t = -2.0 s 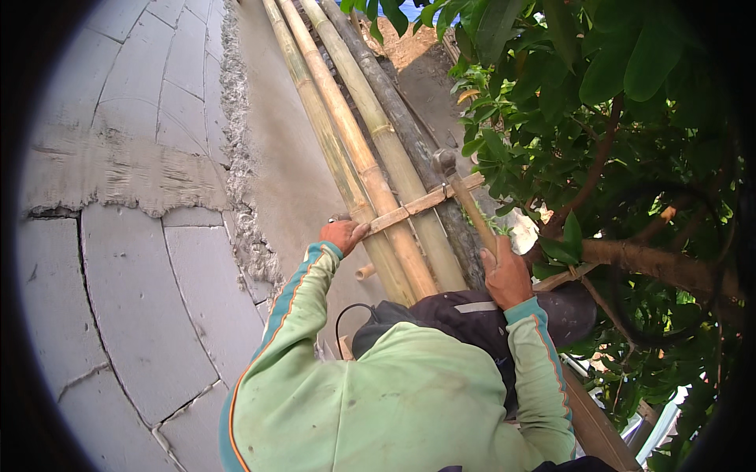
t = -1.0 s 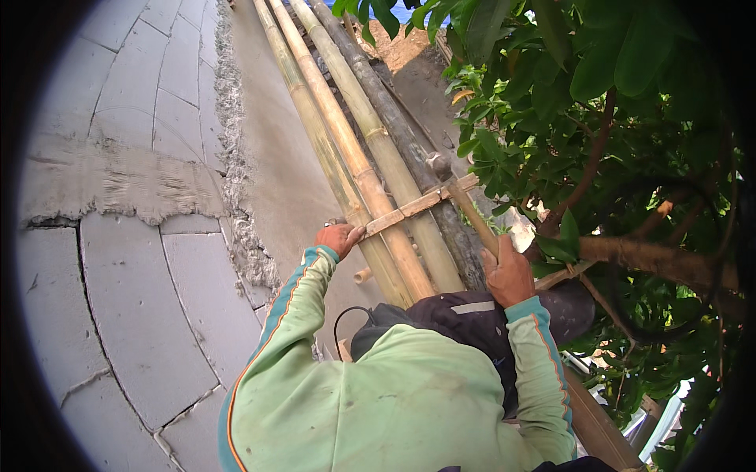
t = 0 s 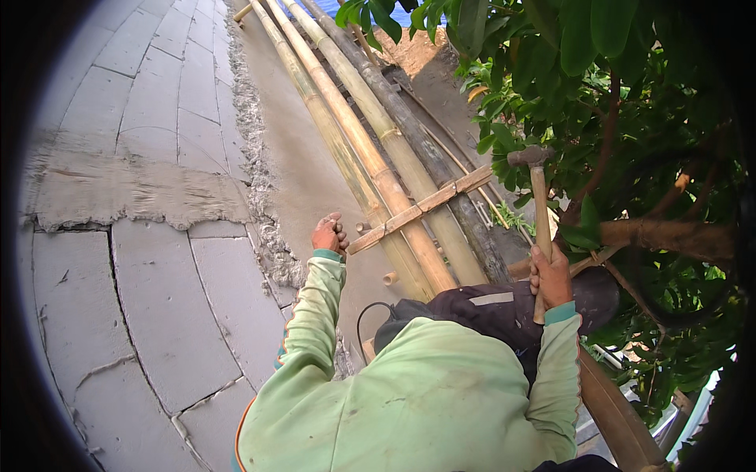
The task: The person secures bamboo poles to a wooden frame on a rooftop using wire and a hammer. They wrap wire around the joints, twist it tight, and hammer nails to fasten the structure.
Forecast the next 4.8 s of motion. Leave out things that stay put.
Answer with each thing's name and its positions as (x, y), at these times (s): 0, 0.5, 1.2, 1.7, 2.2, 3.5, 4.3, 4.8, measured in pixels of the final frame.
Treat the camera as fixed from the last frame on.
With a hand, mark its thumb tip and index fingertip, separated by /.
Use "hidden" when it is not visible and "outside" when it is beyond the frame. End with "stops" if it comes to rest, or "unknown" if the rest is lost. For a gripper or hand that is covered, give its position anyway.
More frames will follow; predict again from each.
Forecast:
claw hammer with wooden handle: (540, 206) (534, 217) (525, 216) (479, 198) (388, 227) (390, 208) (458, 171) (535, 133)
metal nail: hidden (417, 264) (357, 228) (379, 226) (373, 225) (384, 227) stops
left hand: (337, 216)/(340, 214) (417, 246)/(422, 248) (350, 211)/(354, 213) (370, 221)/(367, 218) (375, 225)/(374, 222) (359, 229)/(360, 233) (357, 225)/(358, 228) (356, 225)/(355, 226)
right hand: (535, 247)/(534, 251) (530, 248)/(530, 255) (524, 250)/(527, 258) (497, 253)/(509, 239) (427, 266)/(437, 248) (429, 253)/(442, 240) (441, 249)/(452, 230) (440, 246)/(453, 228)

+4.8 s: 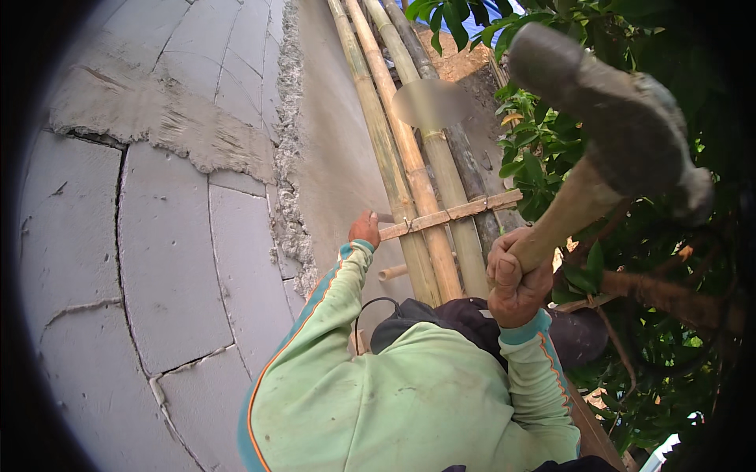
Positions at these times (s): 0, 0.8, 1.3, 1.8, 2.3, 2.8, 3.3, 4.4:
claw hammer with wooden handle: (591, 177) (441, 213) (437, 223) (578, 231) (561, 215) (552, 210) (516, 209) (544, 174)
metal nail: hidden hidden hidden hidden (437, 241) (472, 222) (477, 207) (476, 206)
left hand: (375, 214)/(373, 215) (371, 215)/(367, 216) (373, 210)/(367, 210) (361, 197)/(366, 198) (412, 219)/(414, 215) (431, 199)/(435, 203) (456, 199)/(454, 204) (418, 201)/(411, 193)
right hand: (485, 254)/(497, 240) (470, 262)/(483, 254) (469, 258)/(483, 251) (549, 252)/(547, 256) (535, 249)/(537, 248) (530, 250)/(534, 249) (527, 259)/(542, 239) (535, 255)/(557, 228)

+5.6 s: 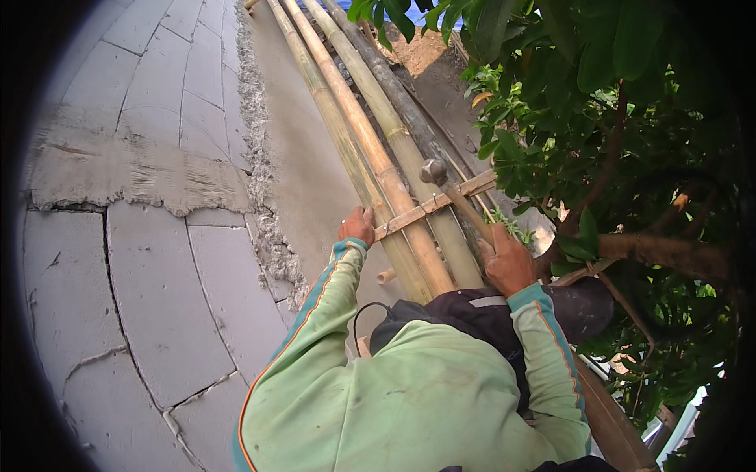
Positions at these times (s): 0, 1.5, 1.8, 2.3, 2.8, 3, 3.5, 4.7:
claw hammer with wooden handle: (459, 201) (461, 209) (450, 220) (486, 205) (485, 205) (485, 204) (488, 197) (430, 224)
left hand: (370, 213)/(362, 215) (367, 213)/(359, 216) (360, 215)/(355, 215) (352, 213)/(354, 208) (451, 281)/(454, 284) (430, 299)/(433, 296) (390, 208)/(390, 206) (392, 218)/(390, 215)
right hand: (489, 242)/(501, 231) (486, 243)/(499, 237) (477, 247)/(488, 236) (498, 235)/(511, 233) (500, 236)/(513, 236) (500, 235)/(511, 235) (501, 233)/(512, 227) (459, 258)/(454, 228)

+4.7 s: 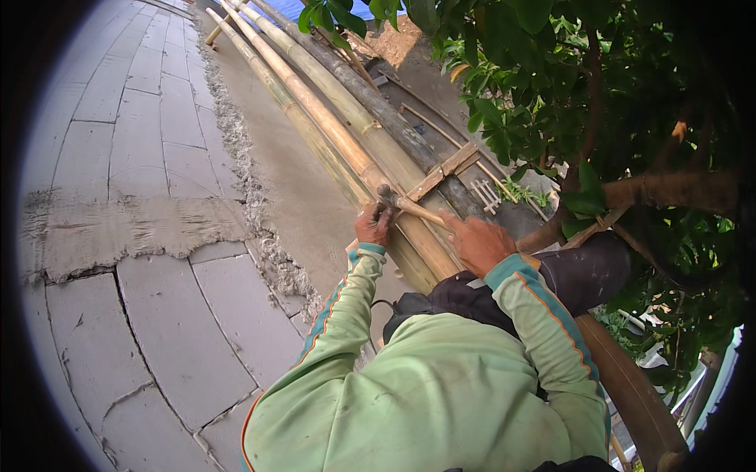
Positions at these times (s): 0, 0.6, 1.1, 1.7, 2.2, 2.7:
claw hammer with wooden handle: (419, 211) (412, 189) (409, 180) (404, 161) (396, 177) (426, 198)
left hand: (388, 211)/(386, 208) (395, 209)/(392, 205) (388, 207)/(386, 200) (363, 214)/(362, 212) (360, 220)/(356, 214) (359, 213)/(354, 205)
right hand: (456, 240)/(445, 211) (444, 228)/(438, 192) (446, 222)/(440, 185) (446, 205)/(444, 167) (434, 217)/(433, 186) (460, 233)/(460, 205)

